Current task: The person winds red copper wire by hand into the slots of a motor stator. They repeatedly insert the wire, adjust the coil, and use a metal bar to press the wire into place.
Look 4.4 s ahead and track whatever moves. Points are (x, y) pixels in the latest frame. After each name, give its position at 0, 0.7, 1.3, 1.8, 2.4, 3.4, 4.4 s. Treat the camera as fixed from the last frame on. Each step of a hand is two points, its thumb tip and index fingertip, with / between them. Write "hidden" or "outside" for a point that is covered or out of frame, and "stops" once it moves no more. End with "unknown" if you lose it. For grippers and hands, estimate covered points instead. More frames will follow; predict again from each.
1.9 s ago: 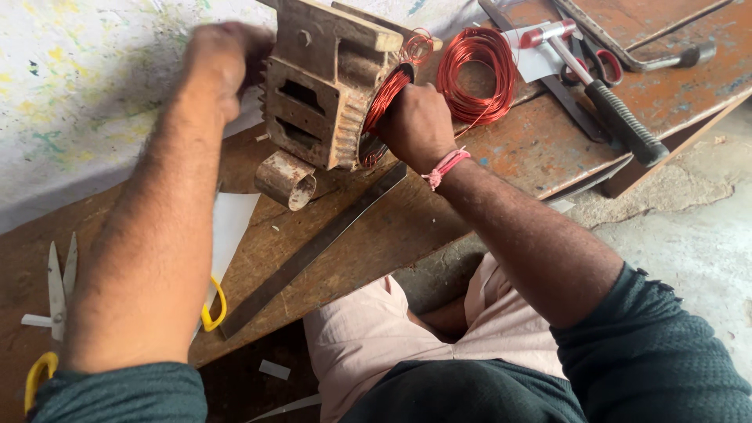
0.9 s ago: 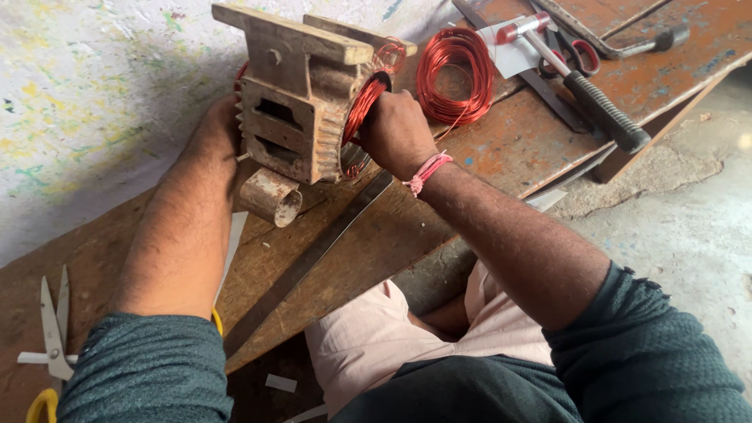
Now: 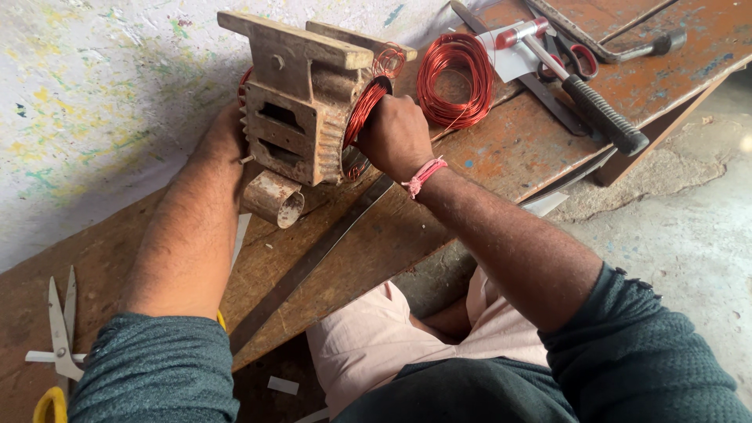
rusty motor stator housing: (307, 105) (307, 105) (307, 105) (307, 105) (307, 105) (334, 83) (345, 67)
small red copper wire coil: (354, 168) (351, 169) (351, 166) (349, 168) (350, 166) (369, 121) (360, 125)
right hand: (353, 130)/(372, 122) (371, 154)/(358, 127) (382, 162)/(370, 122) (382, 156)/(363, 123) (364, 155)/(370, 133) (382, 149)/(370, 114) (336, 171)/(342, 153)

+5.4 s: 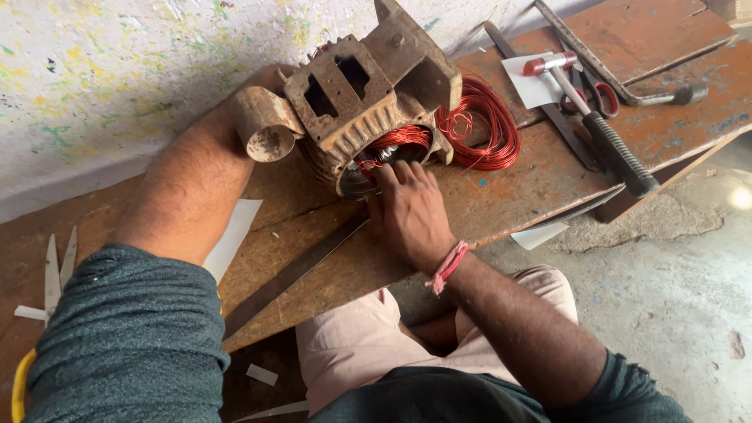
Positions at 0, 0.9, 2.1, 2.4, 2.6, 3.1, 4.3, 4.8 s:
left hand: (306, 26)/(326, 32) (245, 66)/(242, 74) (361, 240)/(354, 178) (360, 240)/(356, 173) (358, 242)/(357, 176) (358, 237)/(353, 173) (357, 242)/(362, 224) (347, 246)/(358, 238)
right hand: (372, 196)/(381, 179) (369, 196)/(378, 166) (368, 197)/(377, 158) (368, 192)/(376, 161) (381, 192)/(387, 180) (376, 196)/(373, 169) (379, 196)/(381, 188) (373, 193)/(387, 195)

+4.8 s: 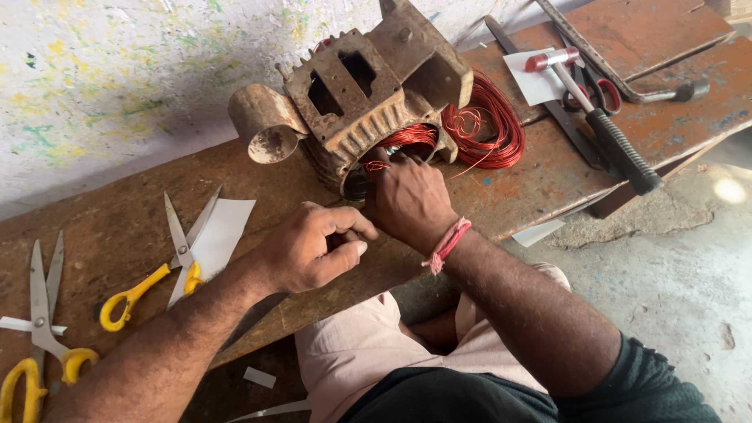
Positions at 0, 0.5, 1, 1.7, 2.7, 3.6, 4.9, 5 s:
left hand: (357, 249)/(368, 241) (265, 116)/(278, 104) (238, 6)/(237, 6) (377, 240)/(364, 164) (360, 244)/(359, 172) (362, 241)/(357, 176) (370, 243)/(366, 173) (370, 244)/(367, 174)
right hand: (379, 192)/(393, 194) (375, 184)/(389, 187) (379, 179)/(378, 158) (383, 193)/(378, 169) (386, 199)/(384, 172) (379, 192)/(375, 169) (387, 187)/(388, 163) (387, 186)/(390, 166)

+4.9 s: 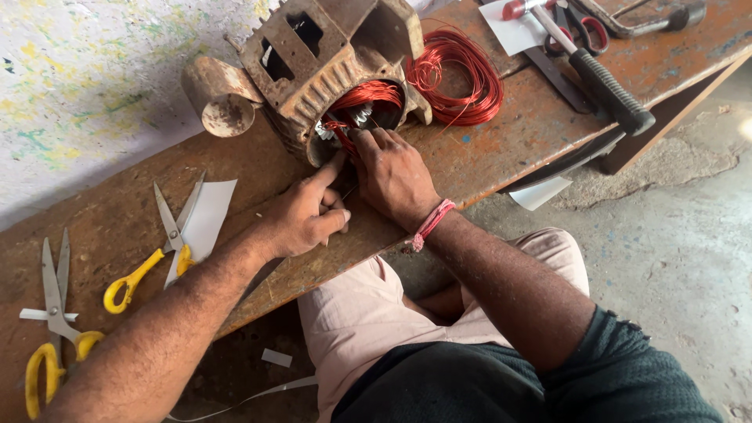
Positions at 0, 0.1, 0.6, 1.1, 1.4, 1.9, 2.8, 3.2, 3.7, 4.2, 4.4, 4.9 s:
small red copper wire coil: (342, 135) (343, 135) (343, 131) (346, 136) (345, 138) (346, 136) (370, 186) (385, 213) (378, 210) (372, 204) (363, 205) (357, 211)
left hand: (343, 216)/(337, 147) (343, 217)/(338, 148) (349, 219)/(342, 153) (339, 219)/(334, 149) (340, 215)/(331, 147) (340, 218)/(335, 155) (351, 194)/(355, 177) (357, 215)/(356, 186) (335, 196)/(358, 198) (346, 189)/(347, 193) (342, 188)/(344, 191) (340, 187)/(344, 189)
right hand: (357, 159)/(356, 135) (357, 158)/(359, 137) (361, 155)/(361, 135) (359, 156)/(363, 140) (359, 163)/(357, 141) (359, 162)/(357, 144) (396, 220)/(406, 211) (423, 214)/(400, 202) (418, 219)/(398, 203) (410, 205)/(408, 192) (378, 177)/(376, 149) (353, 183)/(362, 144)

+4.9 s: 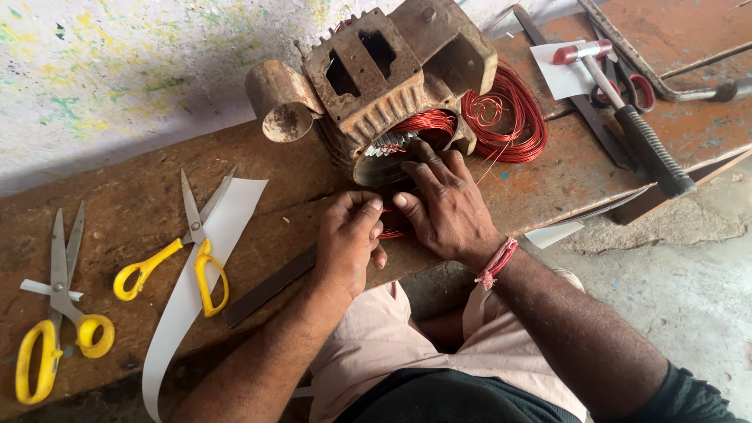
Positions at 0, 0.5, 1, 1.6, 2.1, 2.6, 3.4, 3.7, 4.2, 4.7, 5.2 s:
right hand: (396, 199)/(408, 161) (394, 201)/(406, 163) (390, 211)/(396, 171) (390, 216)/(397, 172) (393, 214)/(399, 174) (392, 214)/(396, 174) (390, 221)/(389, 177) (390, 225)/(386, 179) (390, 228)/(386, 175) (403, 200)/(404, 162) (398, 202)/(400, 162)

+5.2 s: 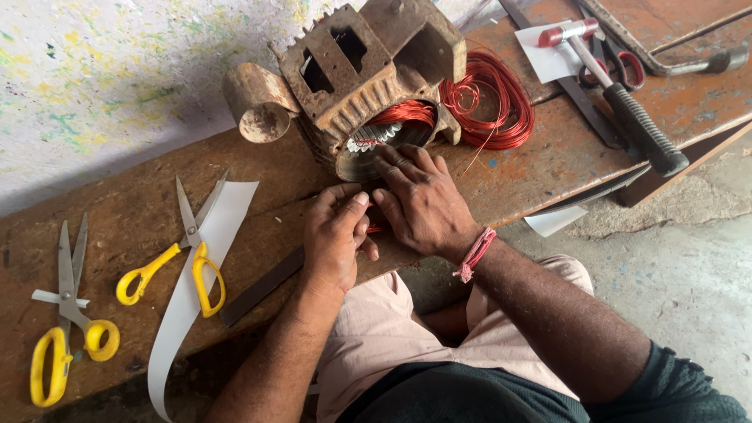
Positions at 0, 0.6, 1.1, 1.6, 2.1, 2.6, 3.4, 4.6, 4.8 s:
right hand: (378, 196)/(378, 157) (381, 195)/(373, 155) (378, 192)/(372, 140) (375, 192)/(371, 140) (374, 190)/(371, 133) (375, 194)/(363, 132) (375, 191)/(358, 138) (370, 197)/(357, 147) (364, 197)/(357, 159)

